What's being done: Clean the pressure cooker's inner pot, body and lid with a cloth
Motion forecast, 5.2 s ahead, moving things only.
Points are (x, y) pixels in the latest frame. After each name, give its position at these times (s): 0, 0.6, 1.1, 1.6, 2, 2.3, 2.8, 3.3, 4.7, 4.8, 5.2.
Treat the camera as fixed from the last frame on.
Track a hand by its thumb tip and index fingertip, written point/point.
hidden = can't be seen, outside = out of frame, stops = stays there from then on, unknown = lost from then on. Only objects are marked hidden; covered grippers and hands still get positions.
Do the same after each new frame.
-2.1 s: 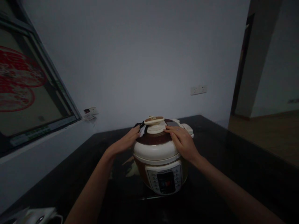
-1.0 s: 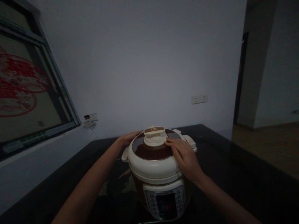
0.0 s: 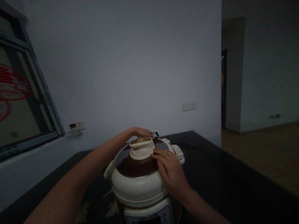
black cloth with white trim: (153, 136) (169, 140) (162, 153) (159, 150) (157, 145) (164, 166) (122, 169) (120, 167) (141, 162) (135, 166) (121, 154)
right hand: (158, 161)/(149, 158) (179, 146)/(175, 142) (170, 155)/(163, 149) (158, 152)/(155, 145) (154, 145)/(150, 140) (164, 167)/(159, 153) (110, 184)/(116, 161) (109, 182)/(113, 161) (139, 170)/(137, 155) (132, 175)/(130, 160) (112, 164)/(121, 159)

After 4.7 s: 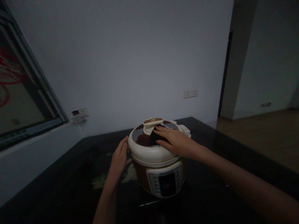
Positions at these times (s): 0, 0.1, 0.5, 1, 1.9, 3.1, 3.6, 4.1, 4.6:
black cloth with white trim: (156, 136) (152, 139) (136, 131) (165, 129) (157, 118) (153, 115) (143, 126) (147, 124) (161, 122)
right hand: (156, 142)/(152, 132) (151, 145)/(147, 135) (130, 139)/(136, 136) (167, 132)/(160, 126) (157, 122)/(152, 122) (148, 114)/(149, 117) (142, 129)/(138, 126) (146, 127)/(143, 120) (162, 123)/(156, 118)

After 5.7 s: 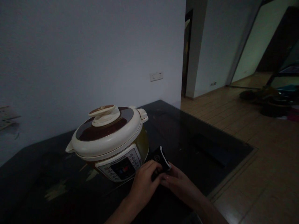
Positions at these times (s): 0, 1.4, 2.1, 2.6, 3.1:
black cloth with white trim: (160, 162) (183, 162) (181, 166) stops
left hand: (160, 175)/(163, 174) (169, 173)/(175, 168) (147, 192)/(161, 172) (65, 138)/(72, 143) (80, 138)/(80, 146)
right hand: (163, 176)/(158, 164) (203, 156)/(190, 153) (188, 148)/(182, 147) (144, 109)/(145, 112) (142, 107)/(142, 117)

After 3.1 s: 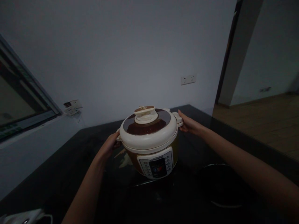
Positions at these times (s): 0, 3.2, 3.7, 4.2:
white and brown pressure cooker: (150, 143) (160, 138) stops
left hand: (123, 130)/(122, 137) (139, 129)/(138, 135) (137, 126)/(139, 135) (116, 135)/(119, 140)

